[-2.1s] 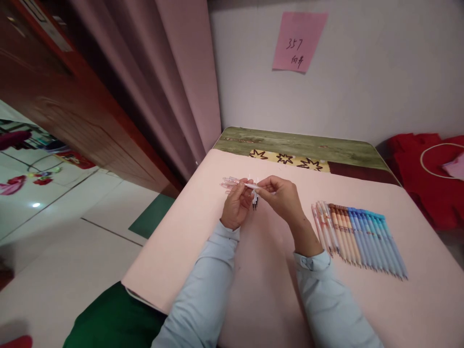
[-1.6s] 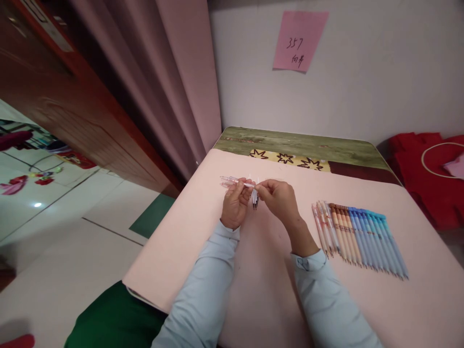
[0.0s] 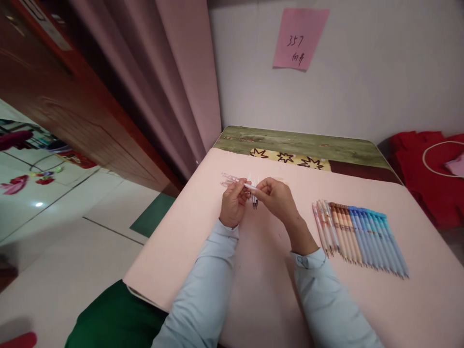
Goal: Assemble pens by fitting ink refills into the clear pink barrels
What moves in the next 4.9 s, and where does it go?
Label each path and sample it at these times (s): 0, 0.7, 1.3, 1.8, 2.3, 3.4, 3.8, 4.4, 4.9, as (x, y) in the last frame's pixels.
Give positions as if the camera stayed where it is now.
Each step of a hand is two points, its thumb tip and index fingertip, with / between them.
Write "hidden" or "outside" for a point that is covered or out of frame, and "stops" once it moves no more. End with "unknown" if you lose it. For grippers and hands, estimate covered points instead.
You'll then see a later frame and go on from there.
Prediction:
left hand: (243, 180)/(245, 181) (249, 182)/(251, 184) (245, 179)/(249, 180) (247, 181)/(250, 182) (251, 183)/(248, 173) (252, 184)/(240, 172) (249, 182)/(243, 176) (240, 180)/(239, 181) (244, 181)/(242, 183)
right hand: (251, 190)/(258, 193) (251, 191)/(255, 200) (250, 195)/(254, 195) (252, 194)/(254, 200) (252, 195)/(257, 201) (252, 199)/(256, 207) (255, 199)/(259, 207) (260, 201)/(265, 203) (259, 194)/(260, 201)

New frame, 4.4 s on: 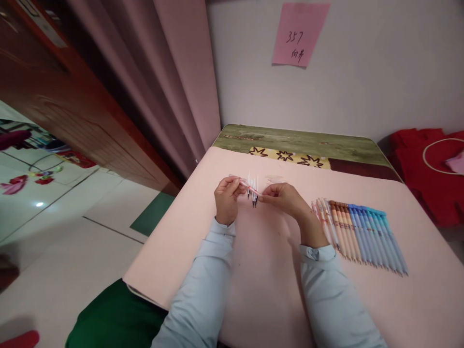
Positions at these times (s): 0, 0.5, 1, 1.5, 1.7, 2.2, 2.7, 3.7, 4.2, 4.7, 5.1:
left hand: (239, 179)/(238, 180) (243, 180)/(241, 182) (231, 175)/(233, 181) (245, 180)/(244, 180) (246, 180)/(245, 181) (246, 180)/(234, 170) (248, 181)/(233, 168) (251, 183)/(248, 181) (247, 182)/(240, 170) (247, 181)/(238, 172) (245, 179)/(240, 170)
right hand: (259, 199)/(264, 201) (258, 193)/(259, 199) (259, 197)/(259, 202) (255, 197)/(259, 195) (256, 197)/(258, 200) (255, 197)/(258, 205) (255, 200)/(259, 208) (254, 196)/(257, 205) stops

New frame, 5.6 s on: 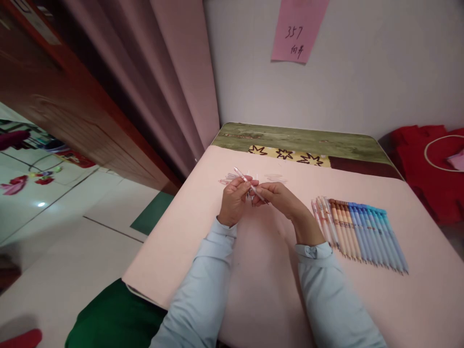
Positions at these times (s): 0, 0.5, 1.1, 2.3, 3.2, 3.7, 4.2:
clear pink pen barrel: (245, 180) (243, 179) (243, 178) (241, 178) (231, 179) (237, 178) (235, 176)
translucent pen grip section: (258, 194) (257, 191) (257, 185) (257, 186) (274, 194) hidden hidden
white ink refill: hidden hidden hidden hidden (250, 186) (251, 186) (243, 179)
left hand: (252, 182)/(250, 180) (251, 182)/(249, 181) (250, 179)/(248, 178) (251, 180)/(247, 179) (237, 176)/(233, 180) (247, 178)/(243, 180) (244, 178)/(235, 172)
right hand: (254, 190)/(252, 199) (251, 197)/(256, 193) (257, 184)/(262, 189) (257, 186)/(262, 194) (275, 198)/(281, 203) (259, 192)/(259, 194) (270, 194)/(272, 200)

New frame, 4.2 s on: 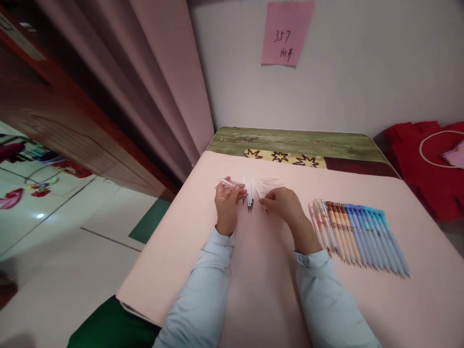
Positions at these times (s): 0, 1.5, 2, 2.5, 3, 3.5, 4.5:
clear pink pen barrel: (230, 184) (228, 182) (208, 185) (209, 185) (215, 183) (219, 183) (219, 183)
white ink refill: (239, 187) (246, 194) (236, 197) hidden hidden hidden hidden
white ink refill: hidden hidden hidden hidden (251, 197) (251, 196) (238, 192)
left hand: (239, 185)/(230, 178) (227, 183)/(222, 178) (207, 182)/(208, 182) (209, 182)/(210, 181) (214, 181)/(217, 180) (219, 181)/(222, 181) (218, 181)/(222, 182)
right hand: (266, 200)/(269, 206) (254, 188)/(253, 191) (243, 199)/(243, 199) (238, 210)/(235, 210) (262, 199)/(267, 204) (256, 212)/(258, 214) (252, 207)/(256, 212)

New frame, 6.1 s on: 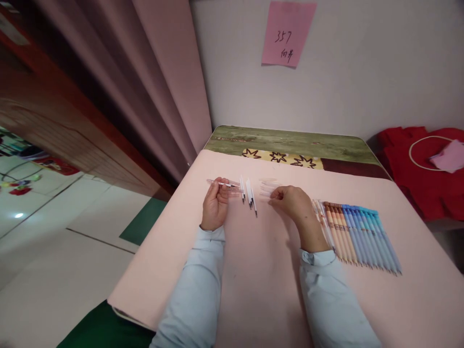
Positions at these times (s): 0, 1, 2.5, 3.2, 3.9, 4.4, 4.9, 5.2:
clear pink pen barrel: (218, 183) (217, 182) (230, 184) stops
translucent pen grip section: (269, 197) (256, 197) (247, 191) (248, 190) (247, 191) stops
left hand: (216, 182)/(219, 180) (223, 181)/(223, 181) (237, 183)/(238, 185) stops
right hand: (273, 202)/(273, 201) (256, 201)/(259, 201) (250, 191)/(252, 195) (252, 185)/(253, 200) (249, 189)/(252, 201) (249, 188)/(251, 200) (245, 194)/(251, 196) (248, 191)/(251, 205)

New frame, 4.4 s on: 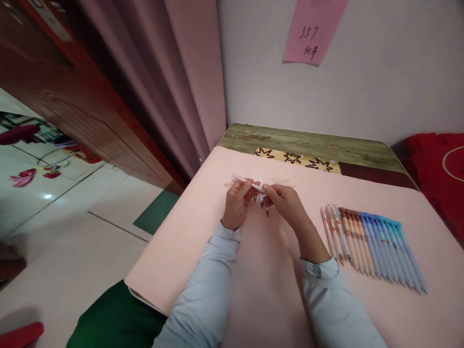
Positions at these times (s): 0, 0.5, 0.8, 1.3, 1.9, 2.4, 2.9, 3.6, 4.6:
clear pink pen barrel: (244, 180) (244, 180) (244, 180) (242, 182) (242, 181) (243, 180) (246, 181) (323, 218) (323, 221)
translucent pen grip section: (260, 189) (261, 191) (259, 191) (253, 190) (254, 190) (256, 191) (259, 192) (333, 244) (327, 239)
left hand: (252, 181)/(252, 182) (252, 182)/(253, 183) (252, 182)/(254, 183) (238, 179)/(237, 177) (246, 181)/(236, 174) (248, 181)/(235, 172) (254, 183)/(240, 172) (267, 231)/(261, 214) (261, 237)/(260, 230)
right hand: (263, 186)/(264, 198) (259, 191)/(264, 194) (262, 189)/(263, 203) (274, 178)/(267, 189) (273, 179)/(266, 189) (269, 180)/(263, 197) (260, 193)/(263, 199) (339, 243)/(336, 250) (329, 241)/(331, 244)

